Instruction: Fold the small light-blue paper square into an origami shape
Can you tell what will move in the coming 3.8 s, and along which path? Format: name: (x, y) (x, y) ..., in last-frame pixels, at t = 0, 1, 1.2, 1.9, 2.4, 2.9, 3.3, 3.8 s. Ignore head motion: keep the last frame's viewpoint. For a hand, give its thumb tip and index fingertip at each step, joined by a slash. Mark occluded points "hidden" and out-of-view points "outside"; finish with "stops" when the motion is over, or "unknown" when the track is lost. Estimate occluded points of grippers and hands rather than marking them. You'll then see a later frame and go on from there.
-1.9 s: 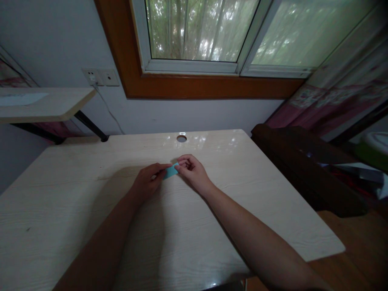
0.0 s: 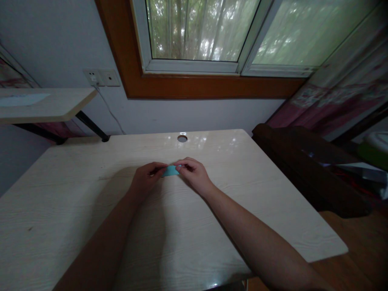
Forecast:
small light-blue paper square: (171, 171) (171, 172) (171, 172) (172, 170) (172, 169) (166, 164) (170, 169) (170, 170)
left hand: (165, 170)/(166, 167) (169, 175)/(170, 167) (169, 175)/(170, 167) (167, 174)/(169, 163) (168, 173)/(169, 163) (164, 168)/(161, 159) (168, 172)/(168, 165) (170, 175)/(170, 164)
right hand: (178, 168)/(174, 165) (176, 171)/(173, 166) (176, 171)/(173, 166) (172, 176)/(171, 167) (174, 175)/(172, 167) (180, 164)/(179, 158) (175, 170)/(175, 171) (175, 170)/(174, 172)

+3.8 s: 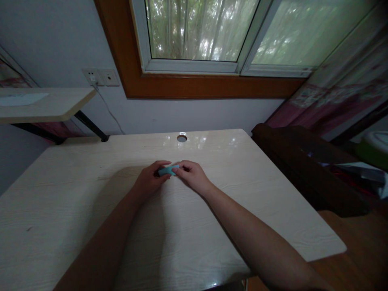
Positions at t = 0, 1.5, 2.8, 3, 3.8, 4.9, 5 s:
small light-blue paper square: (169, 170) (170, 169) (167, 169) (169, 168) (171, 165) (162, 163) (164, 164)
left hand: (169, 175)/(170, 164) (167, 174)/(166, 159) (167, 174)/(167, 160) (166, 173)/(164, 157) (168, 174)/(167, 173) (162, 167)/(160, 170) (164, 169)/(162, 170)
right hand: (174, 170)/(173, 172) (172, 174)/(175, 175) (173, 172)/(175, 175) (174, 171)/(176, 174) (176, 169)/(178, 172) (179, 165)/(178, 165) (174, 169)/(174, 167)

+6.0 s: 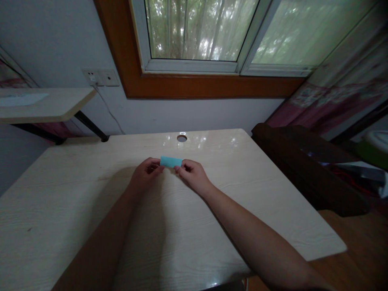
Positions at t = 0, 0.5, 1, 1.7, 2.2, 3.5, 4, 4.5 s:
small light-blue paper square: (171, 162) (171, 169) (164, 161) (164, 161) (169, 163) (168, 165) (170, 166) (168, 175)
left hand: (163, 168)/(162, 164) (168, 174)/(165, 177) (161, 167)/(158, 172) (162, 167)/(160, 172) (163, 169)/(161, 173) (161, 166)/(161, 168) (165, 171)/(164, 170) (167, 174)/(163, 177)
right hand: (176, 168)/(177, 172) (173, 174)/(176, 177) (177, 166)/(177, 164) (182, 162)/(181, 163) (177, 166)/(176, 169) (177, 165)/(176, 168) (178, 164)/(176, 167) (174, 171)/(172, 160)

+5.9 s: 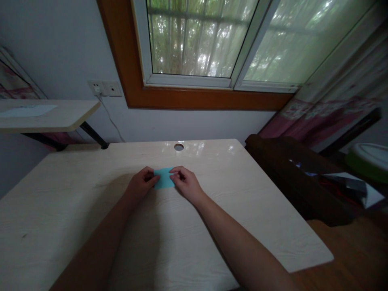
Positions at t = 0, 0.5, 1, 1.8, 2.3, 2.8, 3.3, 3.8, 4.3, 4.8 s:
left hand: (159, 177)/(155, 177) (159, 179)/(159, 177) (159, 178)/(159, 173) (159, 177)/(160, 168) (155, 183)/(163, 179) (154, 184)/(158, 179) (157, 184)/(156, 183) (159, 185)/(158, 176) (159, 187)/(160, 176) (160, 186)/(159, 179)
right hand: (171, 177)/(170, 174) (173, 178)/(170, 176) (175, 178)/(167, 177) (170, 182)/(163, 178) (172, 181)/(165, 178) (169, 183)/(164, 179) (166, 184)/(162, 183) (165, 182)/(168, 185) (165, 183)/(166, 177) (166, 182)/(166, 182)

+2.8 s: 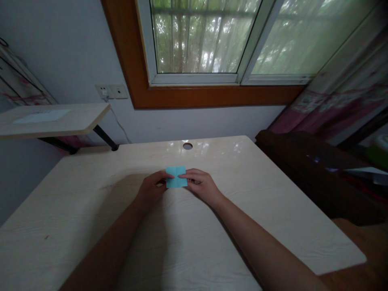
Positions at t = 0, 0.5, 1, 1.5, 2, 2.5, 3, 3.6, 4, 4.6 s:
right hand: (184, 183)/(179, 178) (181, 184)/(177, 183) (180, 182)/(183, 185) (180, 183)/(180, 177) (181, 182)/(180, 182) (181, 182)/(181, 184) (182, 181)/(180, 177) (184, 180)/(183, 176) (183, 181)/(182, 175) (185, 178)/(182, 179)

